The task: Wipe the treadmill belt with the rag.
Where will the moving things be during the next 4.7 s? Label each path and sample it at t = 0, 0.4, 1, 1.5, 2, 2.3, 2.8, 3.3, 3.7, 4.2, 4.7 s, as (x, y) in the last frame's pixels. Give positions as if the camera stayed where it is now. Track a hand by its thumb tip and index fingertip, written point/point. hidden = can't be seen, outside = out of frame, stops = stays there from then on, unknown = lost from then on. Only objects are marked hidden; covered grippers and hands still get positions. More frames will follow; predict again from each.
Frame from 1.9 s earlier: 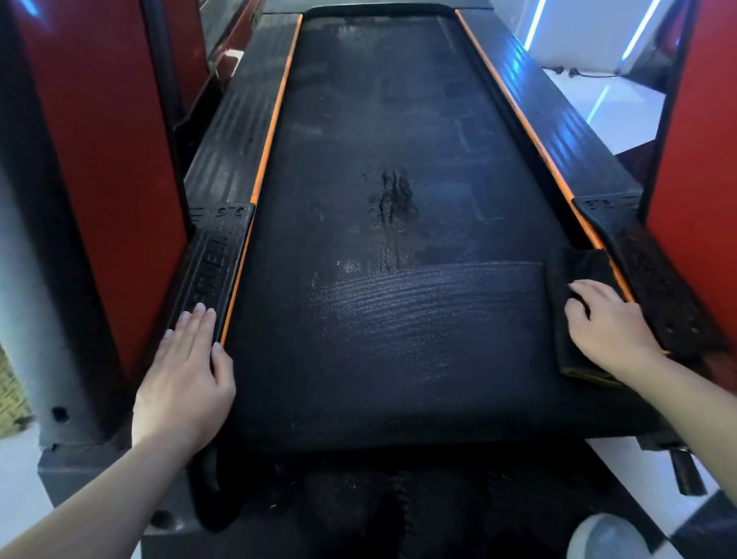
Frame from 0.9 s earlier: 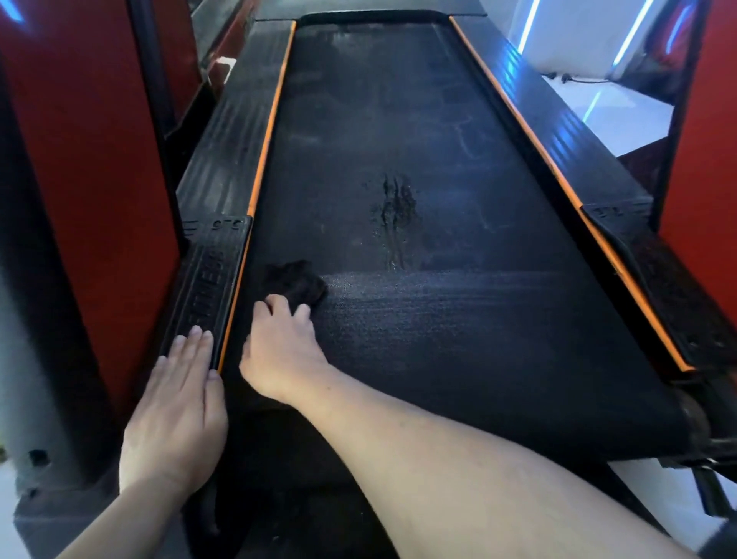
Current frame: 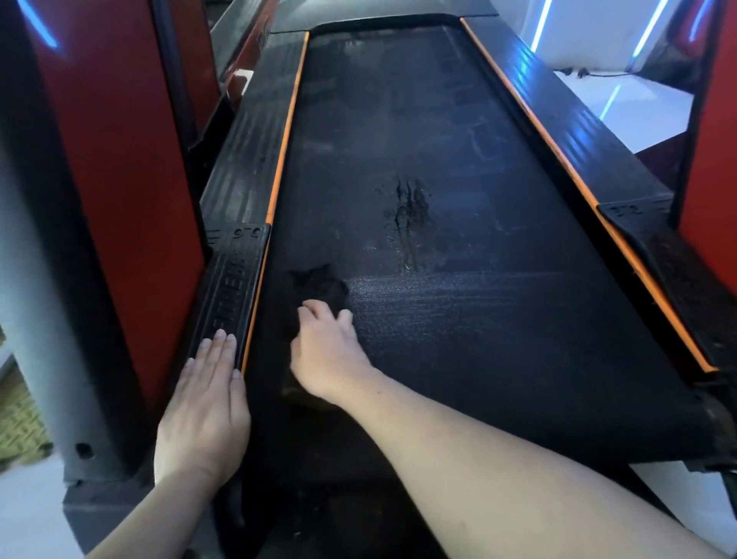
dark folded rag: (316, 332) (476, 311) (611, 315) (556, 296) (556, 301) (559, 309) (569, 325) (577, 339) (585, 357) (602, 389) (540, 315)
left hand: (232, 373)/(226, 335) (235, 373)/(227, 337) (237, 376)/(229, 340) (311, 308)/(299, 290) (329, 335)/(316, 305) (328, 342)/(316, 312) (326, 359)/(316, 330) (329, 380)/(316, 352) (322, 401)/(310, 373) (330, 412)/(321, 389) (345, 344)/(327, 311)
right hand: (299, 336)/(303, 308) (460, 304)/(463, 279) (582, 312)/(597, 286) (531, 290)/(540, 259) (534, 303)/(545, 271) (537, 313)/(549, 279) (546, 333)/(557, 297) (553, 351)/(565, 314) (563, 377)/(575, 337) (580, 381)/(580, 358) (523, 314)/(531, 283)

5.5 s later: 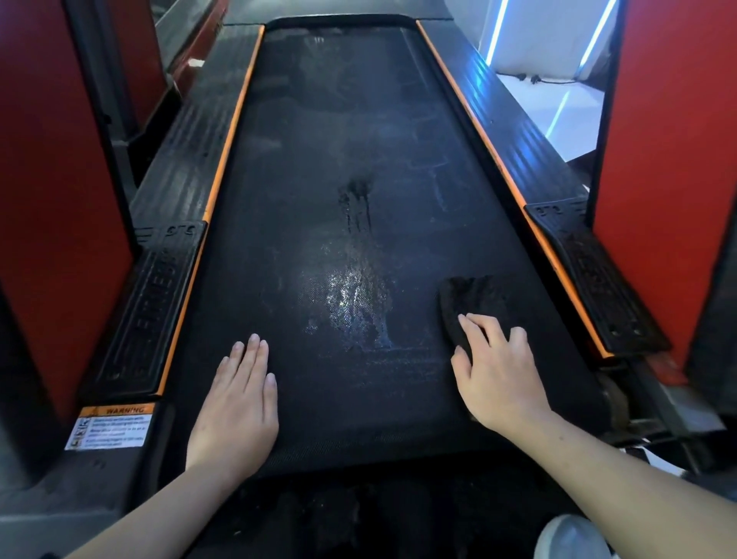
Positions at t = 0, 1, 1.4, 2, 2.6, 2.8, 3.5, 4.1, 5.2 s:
dark folded rag: (477, 341) (478, 329) (481, 338) (491, 360) (547, 321) (544, 325) (358, 359) (231, 369) (547, 324)
left hand: (270, 378)/(258, 340) (265, 366)/(249, 332) (264, 375)/(248, 340) (250, 386)/(242, 352) (159, 371)/(137, 336) (160, 372)/(140, 334) (156, 368)/(139, 333) (133, 368)/(138, 330) (153, 367)/(140, 330)
right hand: (460, 352)/(468, 319) (464, 331)/(468, 302) (467, 343)/(470, 311) (477, 361)/(478, 330) (537, 326)/(538, 305) (527, 325)/(530, 306) (333, 351)/(341, 329) (197, 387)/(194, 354) (551, 324)/(532, 307)

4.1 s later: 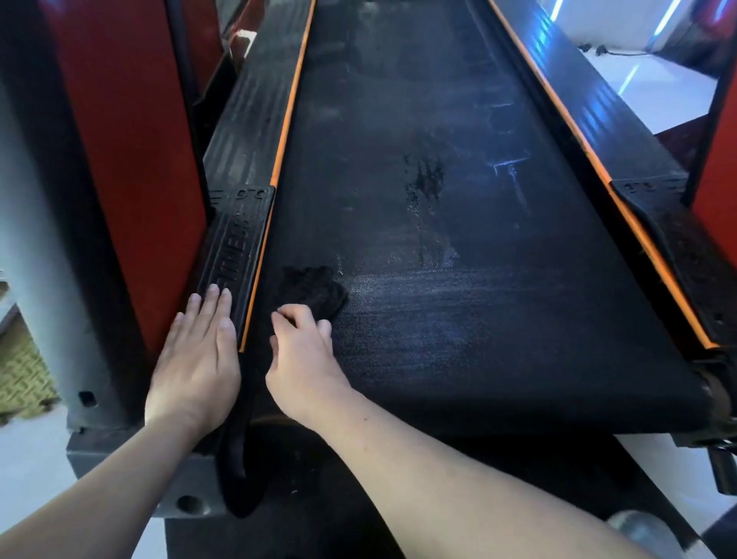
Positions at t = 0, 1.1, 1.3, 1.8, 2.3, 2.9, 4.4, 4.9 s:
dark folded rag: (309, 332) (639, 309) (634, 308) (501, 295) (324, 296) (344, 300) (549, 281) (551, 284)
left hand: (220, 324)/(220, 288) (238, 324)/(221, 289) (237, 324)/(222, 289) (238, 326)/(221, 291) (235, 323)/(222, 287) (238, 323)/(223, 286) (334, 280)/(314, 254) (338, 313)/(318, 294)
right hand: (278, 347)/(273, 315) (644, 309)/(621, 290) (601, 300)/(614, 287) (474, 285)/(483, 270) (286, 305)/(302, 283) (328, 300)/(333, 274) (529, 270)/(540, 249) (530, 287)/(543, 258)

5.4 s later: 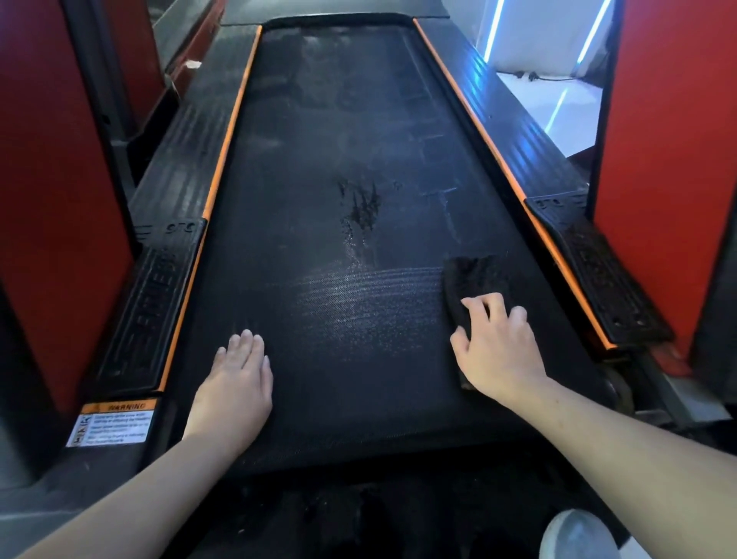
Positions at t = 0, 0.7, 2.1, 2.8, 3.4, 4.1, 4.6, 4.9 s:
dark folded rag: (478, 322) (489, 357) (482, 323) (494, 311) (471, 302) (482, 331) (527, 323) (550, 315)
left hand: (263, 366)/(249, 355) (257, 406)/(249, 401) (253, 370)/(244, 347) (263, 332)/(241, 301) (275, 340)/(257, 311) (271, 374)/(253, 340) (256, 379)/(243, 359) (196, 372)/(174, 332)
right hand: (460, 331)/(471, 301) (471, 359)/(479, 334) (466, 329)/(474, 304) (471, 302)/(475, 285) (455, 305)/(461, 280) (466, 337)/(471, 313) (523, 330)/(521, 312) (546, 322)/(544, 303)

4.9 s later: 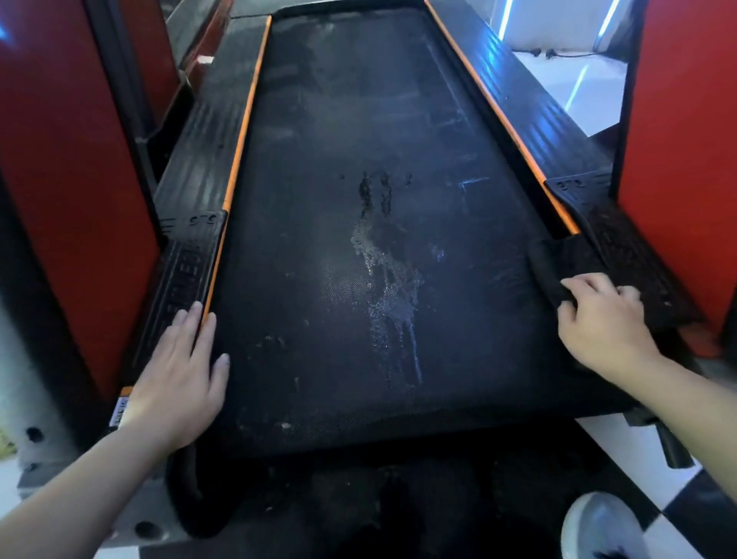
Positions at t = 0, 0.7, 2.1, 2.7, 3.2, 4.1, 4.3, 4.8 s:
dark folded rag: (573, 297) (360, 343) (519, 304) (540, 300) (333, 305) (274, 311) (331, 303) (533, 282)
left hand: (225, 356)/(202, 318) (200, 349)/(187, 313) (196, 354)/(189, 317) (195, 352)/(188, 315) (193, 353)/(186, 319) (197, 348)/(190, 314) stops
right hand: (569, 305)/(567, 285) (333, 339)/(341, 324) (512, 300)/(499, 287) (509, 299)/(523, 280) (299, 308)/(316, 286) (257, 318)/(262, 293) (316, 304)/(318, 280) (522, 289)/(522, 268)

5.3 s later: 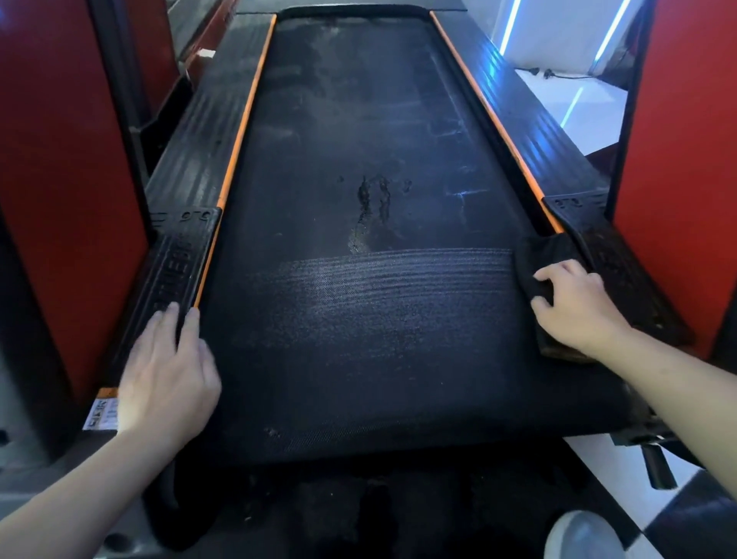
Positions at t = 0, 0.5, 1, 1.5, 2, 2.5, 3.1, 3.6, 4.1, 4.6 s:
dark folded rag: (555, 297) (491, 286) (494, 292) (501, 315) (519, 349) (476, 300) (482, 324) (500, 355) (566, 318) (465, 331)
left hand: (200, 346)/(187, 319) (291, 322)/(273, 292) (284, 331)/(271, 302) (285, 360)/(268, 325) (278, 405)/(266, 375) (297, 325)/(278, 294) (294, 348)/(276, 313) (291, 389)/(271, 351) (201, 340)/(184, 310) (195, 342)/(178, 309)
right hand: (534, 299)/(536, 280) (469, 290)/(480, 266) (474, 299)/(485, 275) (482, 323)/(493, 299) (491, 352)/(501, 338) (459, 298)/(465, 284) (468, 331)/(478, 311) (485, 355)/(492, 342) (553, 324)/(553, 296) (439, 330)/(449, 310)

